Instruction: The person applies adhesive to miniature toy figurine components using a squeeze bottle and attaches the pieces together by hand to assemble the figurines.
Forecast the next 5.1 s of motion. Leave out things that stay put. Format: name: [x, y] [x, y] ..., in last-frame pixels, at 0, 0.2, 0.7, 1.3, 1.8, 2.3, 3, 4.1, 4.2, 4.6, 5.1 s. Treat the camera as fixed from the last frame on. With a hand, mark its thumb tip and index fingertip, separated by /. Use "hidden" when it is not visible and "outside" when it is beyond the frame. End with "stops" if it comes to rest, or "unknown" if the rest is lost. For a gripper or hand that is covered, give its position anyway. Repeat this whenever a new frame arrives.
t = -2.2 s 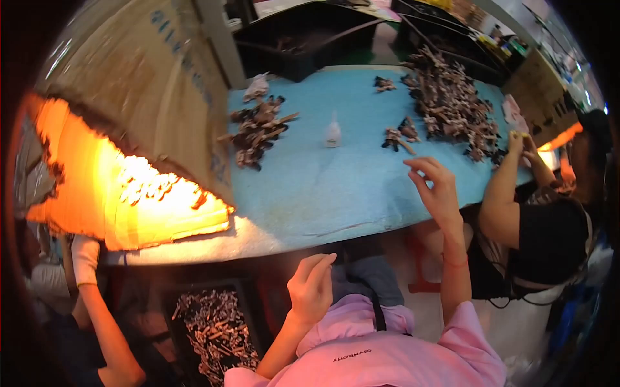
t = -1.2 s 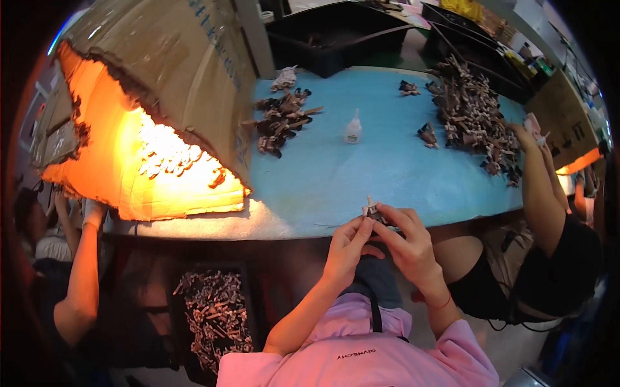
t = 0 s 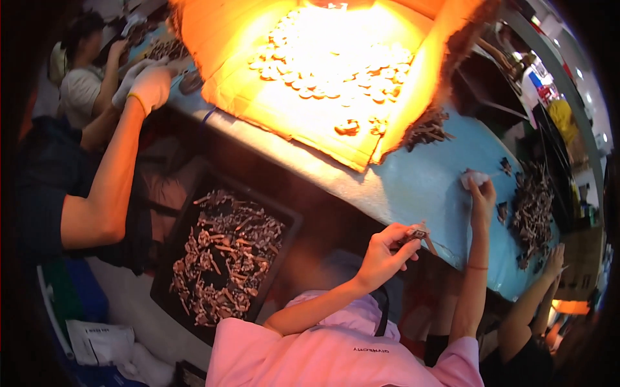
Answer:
miniature figurine with sword: [417, 234] [411, 229] [411, 227] [427, 248] [433, 256] [436, 257] [434, 259] [433, 265] stops
white glue squeeze bottle: [474, 180] [476, 189] [484, 245] [490, 299] [486, 309] [485, 309] [484, 311] [488, 312] [487, 312] [484, 315] [484, 318]
left hand: [416, 243]/[420, 238] [408, 241]/[413, 232] [411, 239]/[408, 223] [421, 252]/[423, 241] [421, 260]/[426, 250] [424, 261]/[427, 253] [422, 263]/[426, 254] [424, 269]/[423, 258] stops
right hand: [470, 180]/[471, 174] [476, 189]/[476, 182] [484, 252]/[479, 238] [461, 314]/[478, 300] [451, 320]/[479, 305] [450, 321]/[478, 306] [450, 323]/[475, 309] [459, 328]/[475, 311] [459, 327]/[475, 312] [453, 330]/[473, 313] [452, 334]/[473, 317]

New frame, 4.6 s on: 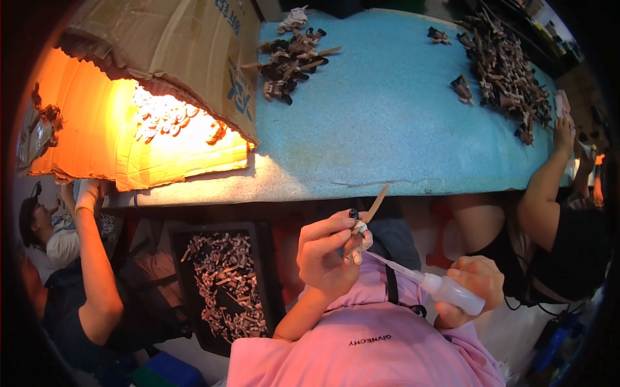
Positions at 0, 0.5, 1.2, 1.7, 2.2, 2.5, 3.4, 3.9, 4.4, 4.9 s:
white glue squeeze bottle: [451, 293] [453, 297] [455, 297] [451, 302] [446, 303] [446, 303] [461, 299] [459, 299] [457, 301] [439, 306]
right hand: [425, 308]/[452, 274] [424, 313]/[453, 280] [424, 313]/[454, 280] [424, 318]/[450, 284] [421, 316]/[448, 286] [420, 316]/[449, 286] [429, 315]/[460, 280] [426, 310]/[459, 280] [424, 312]/[460, 280] [410, 318]/[441, 288]

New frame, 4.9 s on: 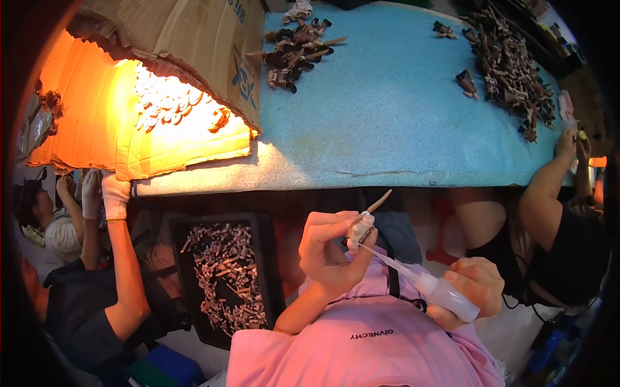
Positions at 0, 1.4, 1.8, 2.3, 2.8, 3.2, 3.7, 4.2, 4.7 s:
miniature figurine with sword: [359, 230] [358, 229] [353, 221] [307, 221] [261, 237] [246, 248] [246, 256] [241, 266] [243, 263]
white glue squeeze bottle: [447, 296] [452, 282] [494, 222] [415, 75] [404, 73] stops
left hand: [372, 235]/[349, 223] [363, 234]/[346, 225] [365, 231]/[350, 222] [317, 231]/[304, 224] [271, 244]/[260, 237] [257, 255]/[246, 249] [256, 265]/[244, 257] [248, 273]/[239, 264] [251, 271]/[240, 262]
right hand: [415, 309]/[447, 278] [418, 296]/[452, 265] [507, 242]/[484, 210] [408, 87]/[411, 75] [318, 149]/[299, 140] [230, 123]/[224, 124] [217, 54]/[220, 54] [245, 29]/[248, 29] [224, 62]/[226, 61]

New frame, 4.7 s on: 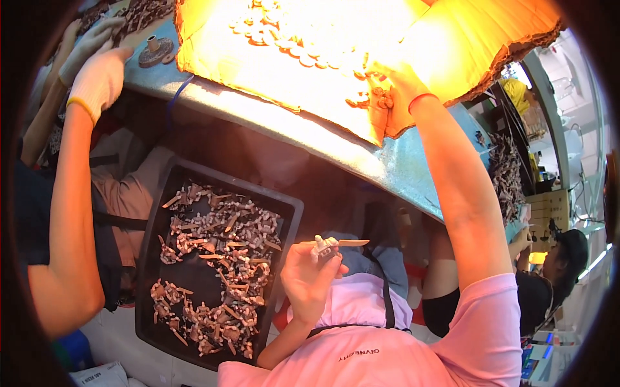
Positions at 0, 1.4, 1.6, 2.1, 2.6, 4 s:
miniature figurine with sword: [325, 250] [421, 220] [430, 219] [434, 220] [442, 216] [461, 237]
small grey figurine collar piece: hidden [450, 225] [453, 225] [452, 223] [451, 221] [467, 248]
left hand: [335, 260]/[321, 248] [417, 223]/[419, 214] [423, 221]/[431, 212] [427, 220]/[434, 213] [428, 217]/[441, 210] [451, 253]/[465, 220]
right hand: [372, 62]/[373, 62] [454, 226]/[449, 217] [458, 225]/[453, 215] [457, 223]/[456, 218] [456, 221]/[455, 218] [469, 248]/[470, 232]

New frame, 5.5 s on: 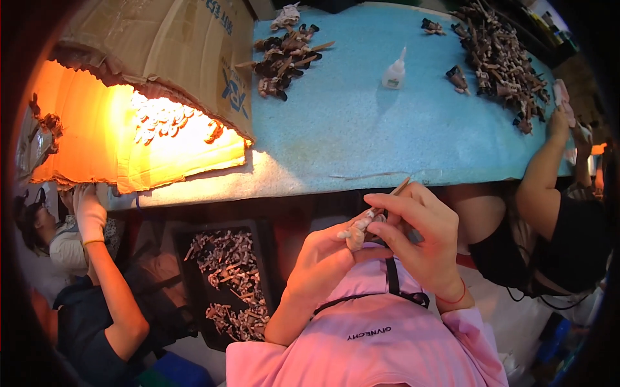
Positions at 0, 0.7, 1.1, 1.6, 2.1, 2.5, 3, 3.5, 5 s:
miniature figurine with sword: [362, 227] [358, 245] [355, 237] [363, 240] [366, 251] [374, 266] [382, 255] [384, 254] [380, 240]
small grey figurine collar piece: [354, 237] [346, 247] [344, 239] [347, 240] [350, 253] [356, 267] [364, 253] [363, 250] [364, 237]
left hand: [342, 249]/[373, 217] [308, 239]/[364, 232] [318, 226]/[362, 233] [320, 225]/[365, 236] [329, 241]/[365, 244] [349, 287]/[393, 254] [374, 268]/[357, 247] [366, 263]/[359, 245] [355, 241]/[363, 224]
right hand: [377, 228]/[371, 199] [375, 231]/[369, 211] [373, 242]/[368, 216] [373, 250]/[371, 217] [377, 256]/[373, 228] [380, 268]/[382, 252] [379, 263]/[390, 254] [381, 263]/[390, 250] [382, 248]/[410, 217]

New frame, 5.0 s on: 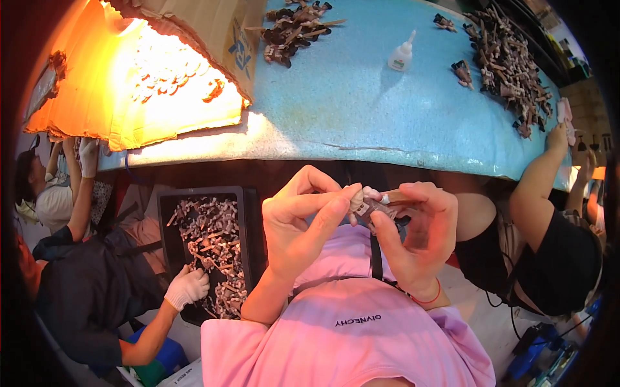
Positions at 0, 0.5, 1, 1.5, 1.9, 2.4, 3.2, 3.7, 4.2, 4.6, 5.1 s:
miniature figurine with sword: [372, 207] [383, 215] [360, 213] [353, 219] [360, 220] [359, 223] [357, 219] [345, 211] [366, 225] [384, 245] [387, 251]
small grey figurine collar piece: [356, 201] [364, 217] [355, 227] [352, 235] [359, 235] [359, 240] [356, 236] [331, 221] [346, 222] [365, 232] [370, 240]
left hand: [346, 206]/[355, 188] [370, 233]/[376, 186] [370, 245]/[360, 189] [366, 252]/[348, 198] [369, 243]/[358, 198] [362, 241]/[360, 204] [368, 241]/[359, 199] [333, 228]/[350, 189] [319, 217]/[372, 208] [343, 222]/[388, 224] [354, 231]/[390, 239]
right hand: [372, 217]/[405, 185] [377, 224]/[423, 204] [371, 224]/[408, 182] [359, 245]/[356, 188] [366, 239]/[369, 178] [364, 238]/[365, 174] [363, 240]/[370, 176] [359, 245]/[378, 173] [376, 254]/[397, 165] [398, 308]/[365, 217] [399, 316]/[372, 228]

